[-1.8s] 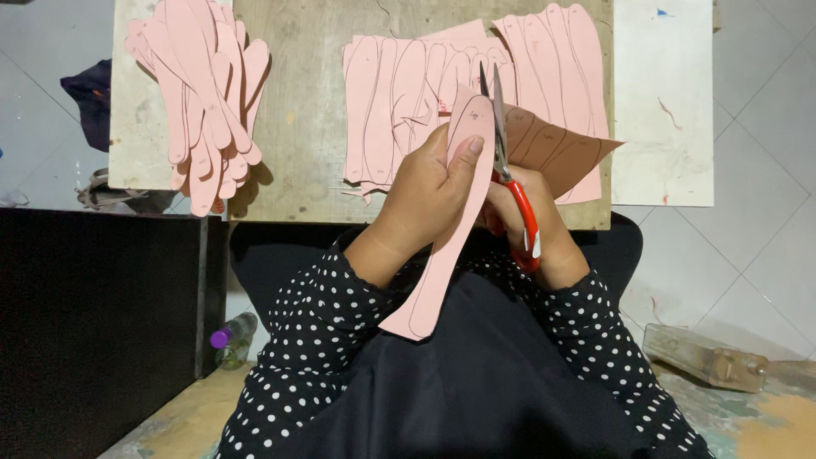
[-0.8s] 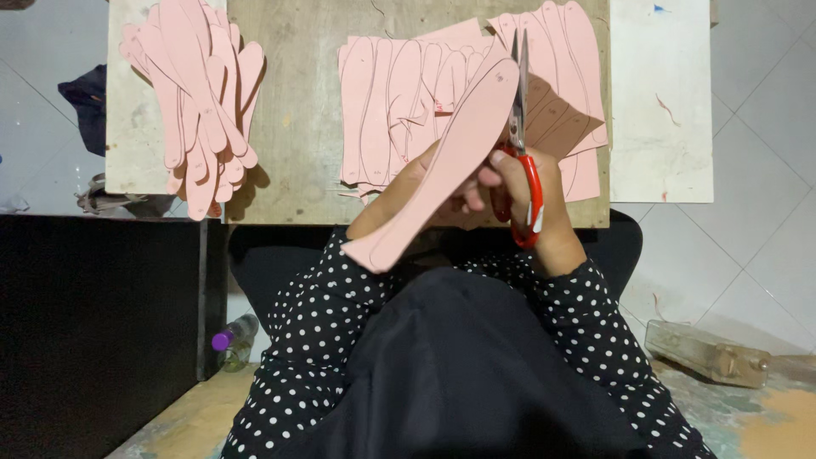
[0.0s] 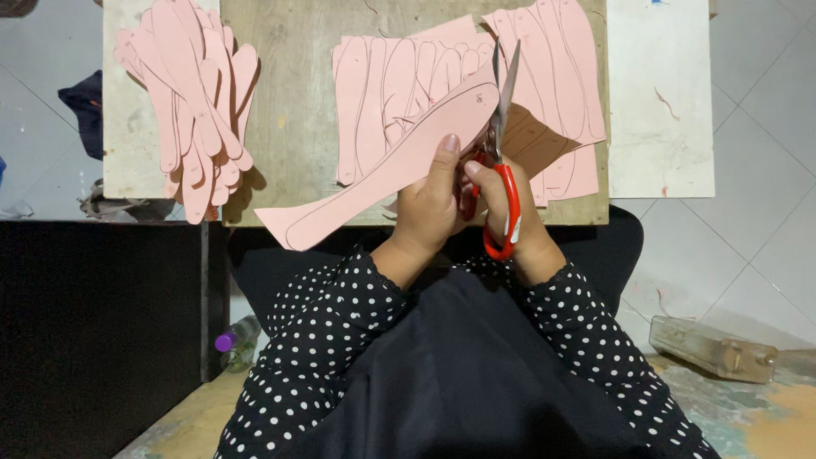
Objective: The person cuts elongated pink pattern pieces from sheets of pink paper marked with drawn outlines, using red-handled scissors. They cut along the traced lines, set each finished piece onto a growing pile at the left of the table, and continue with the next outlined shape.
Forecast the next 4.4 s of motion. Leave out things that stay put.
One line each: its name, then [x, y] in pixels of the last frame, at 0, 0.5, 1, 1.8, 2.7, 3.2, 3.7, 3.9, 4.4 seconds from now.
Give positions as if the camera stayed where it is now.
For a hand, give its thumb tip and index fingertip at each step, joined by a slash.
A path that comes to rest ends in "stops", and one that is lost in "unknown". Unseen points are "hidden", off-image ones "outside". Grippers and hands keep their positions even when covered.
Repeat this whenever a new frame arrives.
red-handled scissors: [493, 158] [503, 140] [499, 154] [611, 116] [539, 108] [492, 139] [501, 137] [498, 137] [492, 144]
elongated pink pattern piece: [385, 175] [361, 154] [379, 85] [374, 72] outside outside [334, 2] [333, 2] outside
pink sheet with traced outlines: [525, 140] [457, 206] [447, 226] [485, 121] [487, 109] stops
left hand: [450, 142]/[474, 146] [426, 127]/[440, 118] [400, 134]/[412, 119] [380, 135]/[397, 112] [439, 45]/[433, 42] [454, 70]/[448, 56] [466, 76]/[467, 77] [462, 76]/[462, 74] [437, 68]/[443, 59]
right hand: [475, 165]/[464, 176] [485, 151]/[480, 169] [458, 166]/[487, 156] [567, 118]/[575, 119] [483, 120]/[496, 113] [461, 147]/[450, 143] [483, 135]/[453, 152] [485, 135]/[456, 159] [476, 145]/[461, 167]

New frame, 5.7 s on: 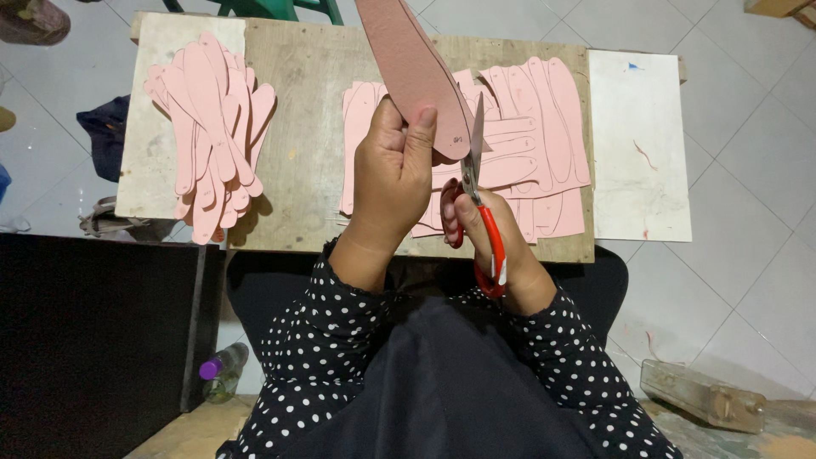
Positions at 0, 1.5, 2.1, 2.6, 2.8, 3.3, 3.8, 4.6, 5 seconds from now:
red-handled scissors: [473, 195] [457, 207] [459, 204] [462, 203] [461, 202] [449, 205] [462, 205] [470, 200] [471, 200]
elongated pink pattern piece: [399, 45] [396, 58] [413, 61] [416, 62] [415, 61] [403, 71] [423, 79] [440, 86] [435, 85]
left hand: [430, 110]/[438, 105] [417, 112]/[413, 117] [425, 113]/[420, 116] [430, 118]/[425, 116] [428, 115]/[424, 113] [399, 105]/[415, 118] [421, 109]/[432, 119] [434, 115]/[441, 133] [431, 117]/[436, 138]
right hand: [464, 197]/[450, 221] [441, 206]/[435, 229] [442, 202]/[439, 225] [446, 202]/[441, 226] [443, 201]/[442, 229] [427, 219]/[430, 226] [440, 213]/[431, 214] [446, 209]/[440, 212] [446, 203]/[446, 218]

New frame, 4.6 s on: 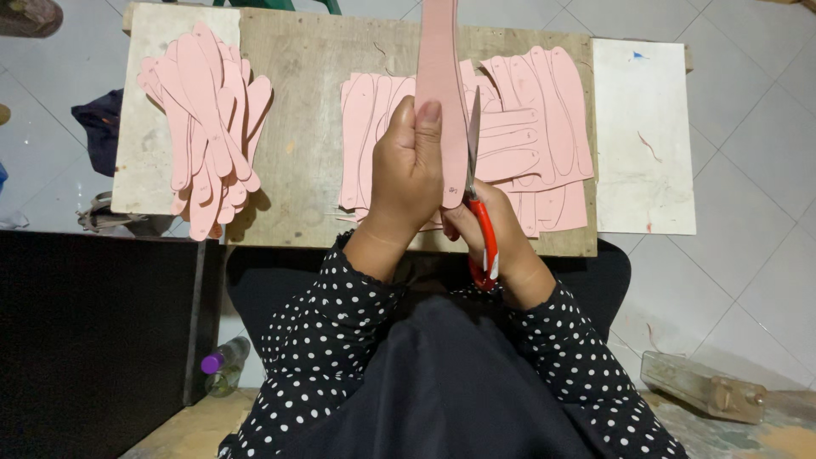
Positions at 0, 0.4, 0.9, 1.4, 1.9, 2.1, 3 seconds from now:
elongated pink pattern piece: [439, 77] [434, 76] [423, 77] [427, 94] [423, 94] [420, 92] [442, 103]
left hand: [433, 107]/[441, 125] [430, 108]/[436, 131] [412, 102]/[426, 114] [419, 104]/[429, 123] [412, 99]/[421, 120] [413, 96]/[423, 116] [432, 107]/[435, 127]

